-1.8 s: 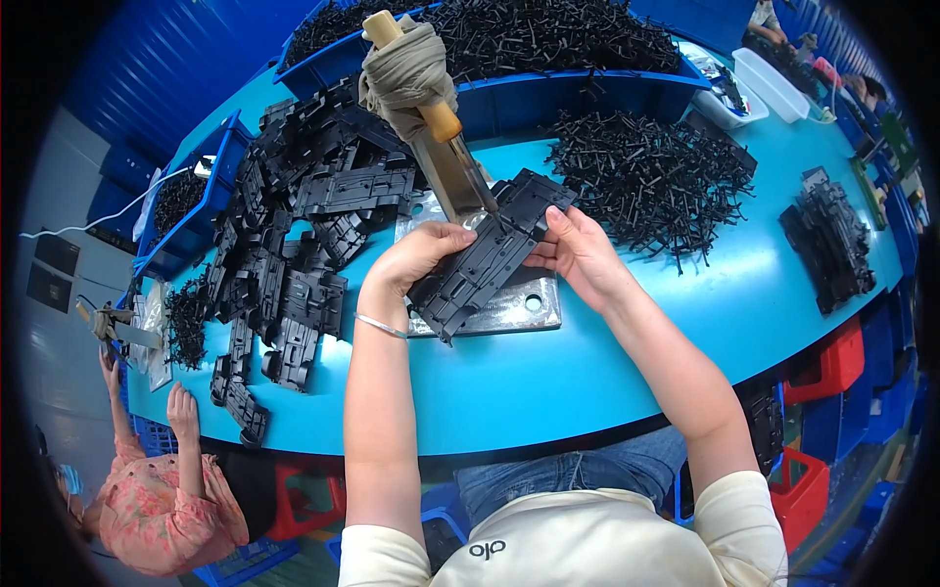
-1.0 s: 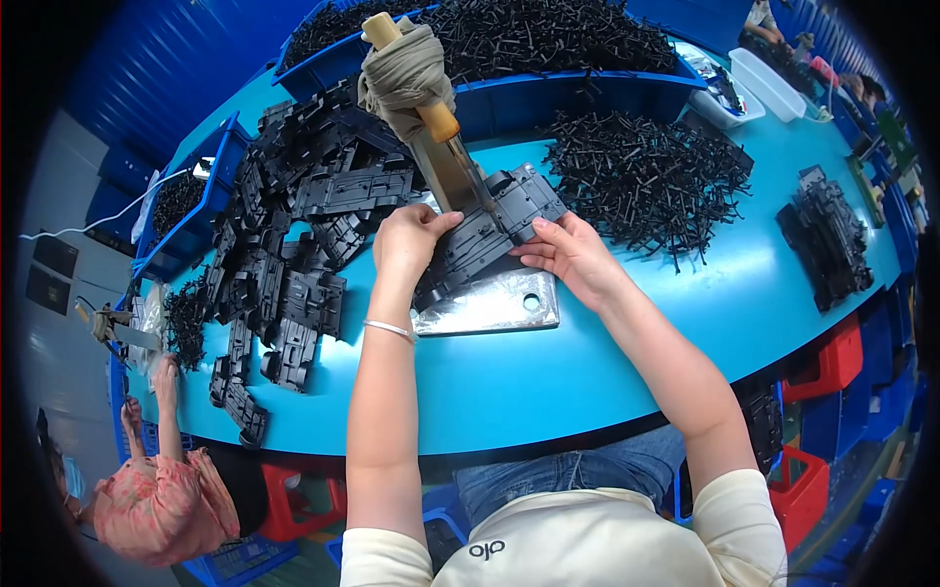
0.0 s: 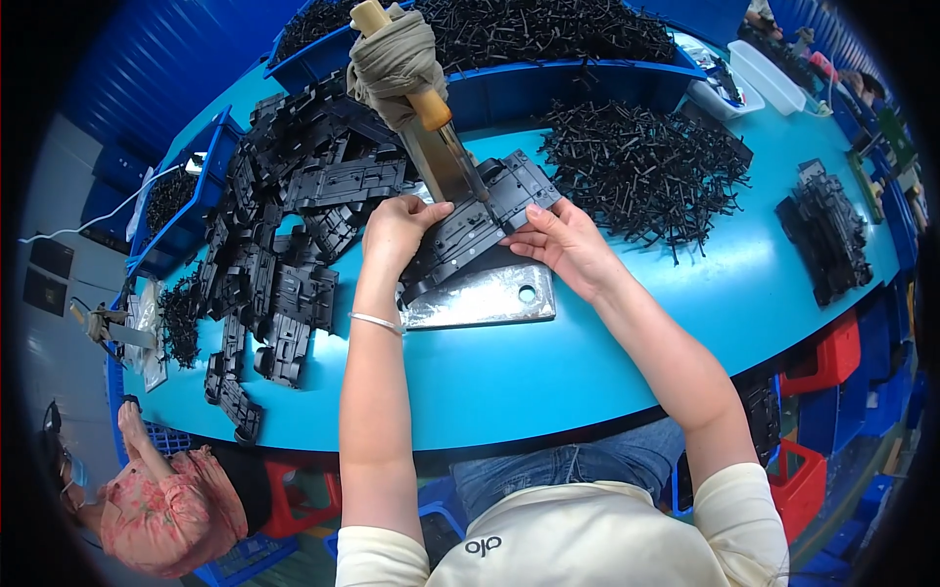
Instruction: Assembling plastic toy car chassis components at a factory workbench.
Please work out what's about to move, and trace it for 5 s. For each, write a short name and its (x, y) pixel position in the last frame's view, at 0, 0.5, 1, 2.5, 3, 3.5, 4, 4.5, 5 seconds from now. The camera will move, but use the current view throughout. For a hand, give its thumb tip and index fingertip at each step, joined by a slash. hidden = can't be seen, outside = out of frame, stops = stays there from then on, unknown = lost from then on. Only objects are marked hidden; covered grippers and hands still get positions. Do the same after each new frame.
black plastic toy car chassis: (477, 229) (477, 229) (476, 231) (478, 231) (501, 267) (461, 283) (445, 288) (440, 285) (492, 300)
left hand: (449, 205)/(426, 227) (450, 206)/(428, 227) (451, 209)/(430, 231) (449, 210)/(430, 231) (474, 252)/(461, 269) (430, 268)/(415, 285) (416, 270)/(404, 285) (410, 271)/(398, 287) (479, 301)/(474, 304)
right hand: (533, 203)/(523, 203) (533, 204)/(524, 203) (532, 202)/(528, 210) (536, 203)/(528, 210) (566, 226)/(556, 227) (527, 244)/(519, 248) (509, 245)/(500, 250) (503, 242)/(492, 242) (559, 247)/(560, 246)

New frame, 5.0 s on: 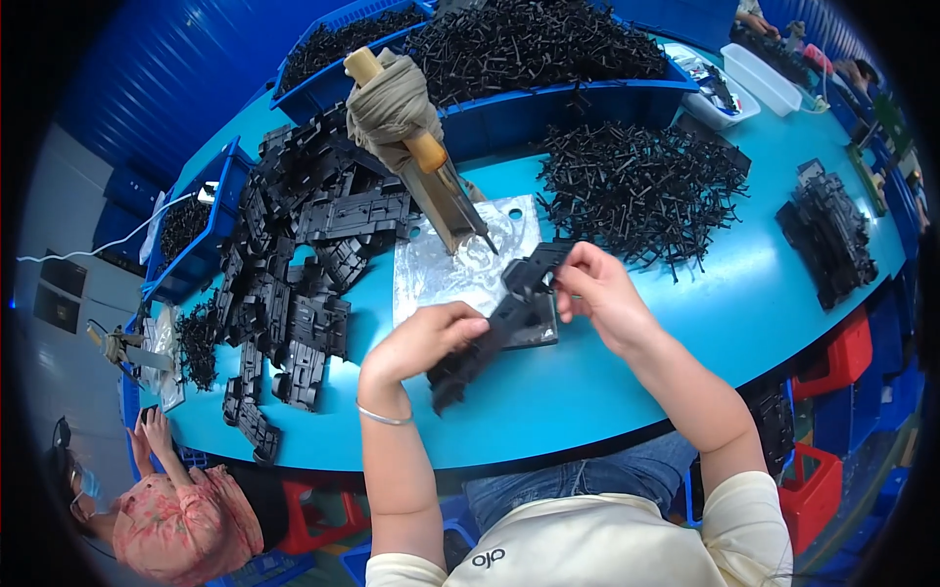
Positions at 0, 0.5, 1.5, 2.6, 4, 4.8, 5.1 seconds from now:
black plastic toy car chassis: (496, 326) (543, 322) (547, 321) (549, 311) (839, 217) stops
left hand: (484, 327)/(480, 330) (546, 332)/(591, 318) (554, 345)/(591, 323) (571, 378)/(589, 312) (355, 306)/(323, 276) (333, 298)/(292, 264) (307, 288)/(298, 278)
right hand: (559, 273)/(560, 271) (622, 253)/(619, 245) (590, 284)/(601, 275) (594, 286)/(606, 255) (816, 202)/(838, 187) (681, 277)/(687, 259) (715, 230)/(720, 222)

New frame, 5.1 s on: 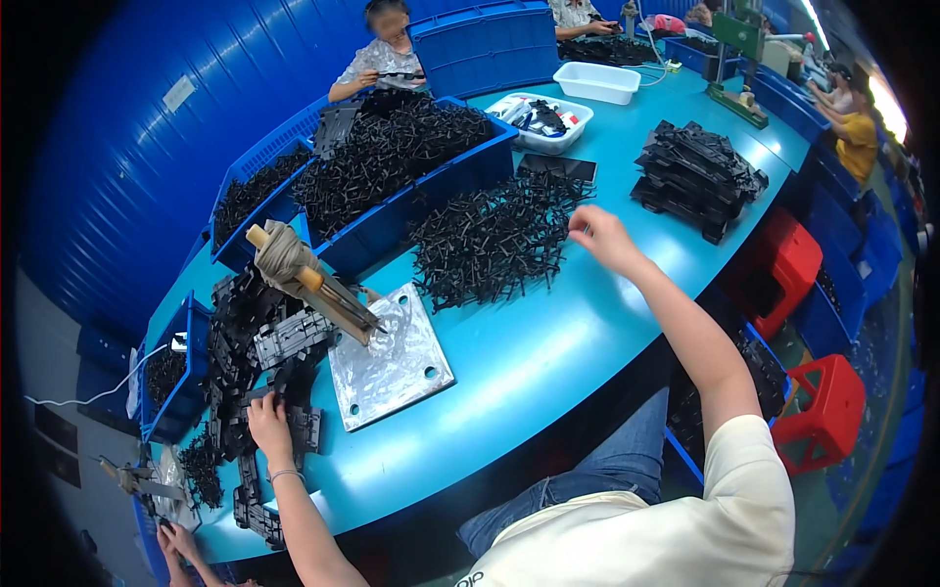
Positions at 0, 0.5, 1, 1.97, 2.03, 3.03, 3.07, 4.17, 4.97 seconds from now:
black plastic toy car chassis: (286, 426) (361, 411) (449, 406) (449, 420) (449, 419) (451, 424) (451, 425) (445, 424) (444, 425)
thin black branched plastic axle piece: hidden hidden hidden (526, 343) (526, 343) (519, 383) (523, 383) (504, 396) (455, 402)
left hand: (277, 404)/(268, 397) (341, 411)/(347, 393) (433, 388)/(447, 369) (442, 391)/(448, 372) (442, 391)/(448, 371) (440, 391)/(442, 376) (441, 392)/(444, 377) (430, 389)/(437, 373) (429, 391)/(438, 374)
right hand: (570, 241)/(572, 232) (554, 231)/(552, 219) (593, 214)/(598, 202) (563, 327)/(550, 306) (549, 325)/(543, 309) (513, 356)/(524, 357) (513, 353)/(522, 356) (507, 382)/(512, 386) (470, 375)/(474, 386)

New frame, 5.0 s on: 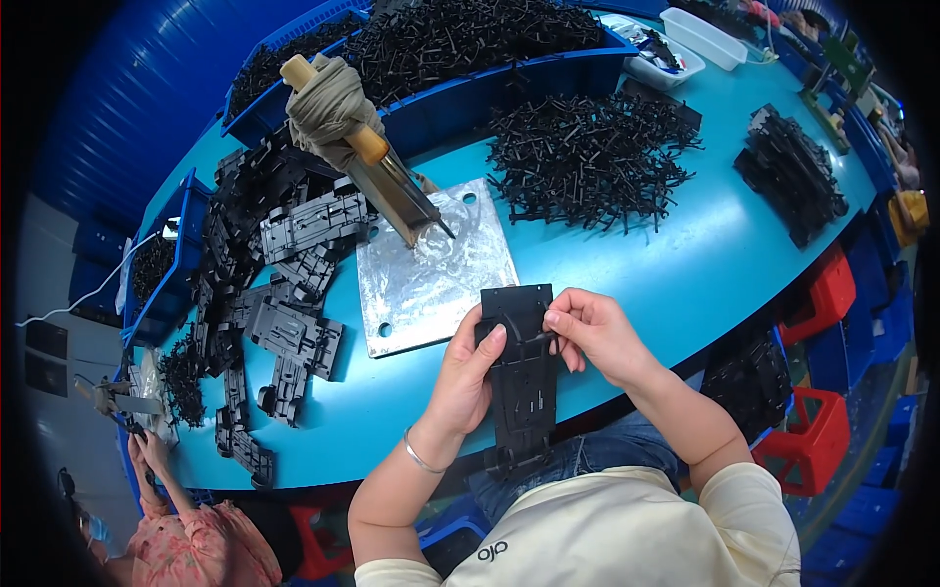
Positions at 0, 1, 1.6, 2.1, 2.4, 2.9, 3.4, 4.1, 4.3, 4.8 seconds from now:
black plastic toy car chassis: (520, 379) (524, 381) (512, 382) (506, 383) (506, 383) (506, 384) (515, 373) (548, 368) stops
thin black branched plastic axle piece: (526, 343) (526, 341) (515, 338) (511, 340) (509, 338) (508, 339) (515, 332) (545, 326) (541, 329) (542, 343)
left hand: (501, 327)/(509, 303) (525, 342)/(513, 299) (516, 336)/(502, 303) (507, 329)/(497, 309) (505, 326)/(497, 309) (502, 325)/(496, 308) (499, 321)/(494, 303) (523, 347)/(518, 341) (521, 350)/(511, 342) (530, 349)/(518, 319)
right hand: (550, 313)/(550, 327) (545, 315)/(551, 326) (536, 325)/(542, 328) (532, 350)/(542, 347) (532, 349)/(533, 327) (517, 369)/(517, 354) (514, 341)/(531, 280) (543, 336)/(547, 298) (540, 343)/(544, 303) (540, 364)/(539, 308)

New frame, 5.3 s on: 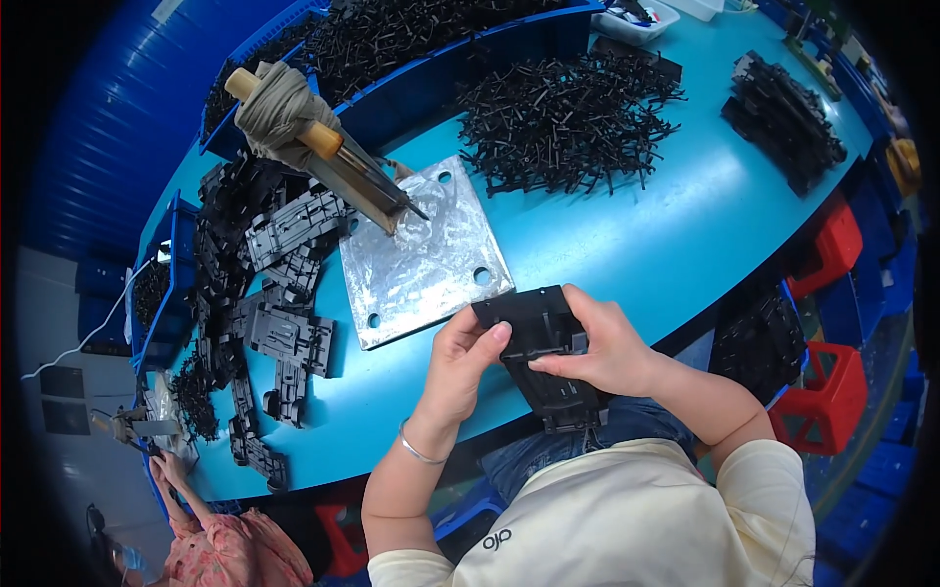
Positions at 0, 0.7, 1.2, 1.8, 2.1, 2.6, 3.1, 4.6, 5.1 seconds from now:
black plastic toy car chassis: (545, 361) (542, 358) (527, 365) (530, 321) (515, 320) (519, 346) (527, 361) (482, 298) (481, 297)
thin black branched plastic axle piece: (533, 349) (532, 345) (515, 338) hidden hidden hidden hidden hidden hidden
left hand: (504, 325)/(512, 306) (514, 336)/(513, 306) (516, 332)/(493, 305) (549, 356)/(522, 289) (545, 351)/(495, 294) (484, 318)/(463, 280) (475, 311)/(489, 296) (422, 240)/(445, 233) (422, 239)/(446, 233)
right hand: (541, 370)/(541, 316) (540, 366)/(538, 311) (516, 369)/(530, 326) (526, 311)/(545, 269) (527, 392)/(520, 310) (541, 294)/(529, 250) (546, 295)/(525, 276) (483, 220)/(473, 216) (482, 221)/(474, 216)

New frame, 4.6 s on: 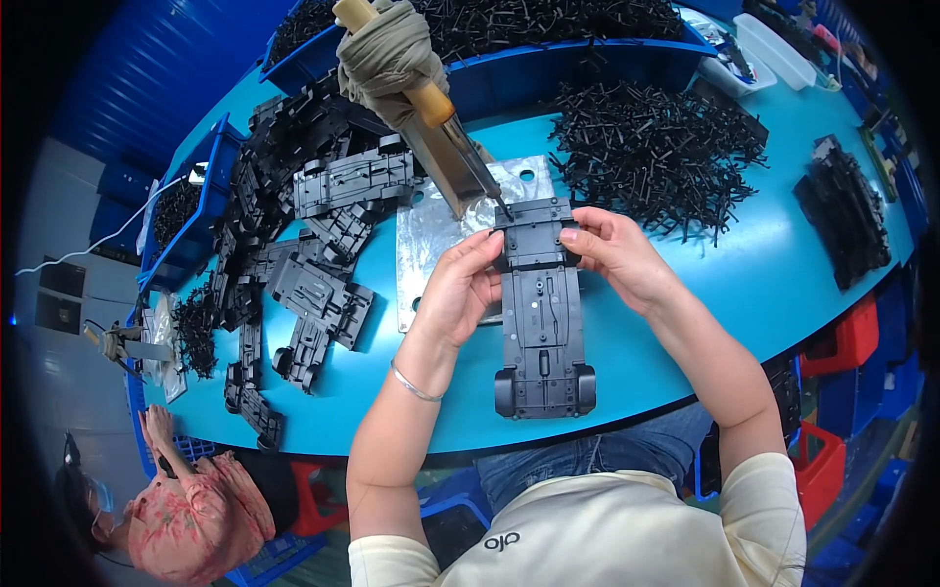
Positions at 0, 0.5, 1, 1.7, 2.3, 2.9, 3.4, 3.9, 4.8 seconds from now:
black plastic toy car chassis: (540, 311) (540, 310) (540, 311) (517, 313) (496, 309) stops
left hand: (495, 235)/(518, 234) (495, 234)/(519, 234) (493, 233)/(515, 235) (482, 235)/(497, 241) (458, 225)/(476, 235) stops
right hand: (563, 233)/(550, 224) (563, 234)/(552, 225) (562, 233)/(551, 226) (550, 243)/(532, 240) (530, 234)/(512, 234) (529, 234)/(513, 234) unknown

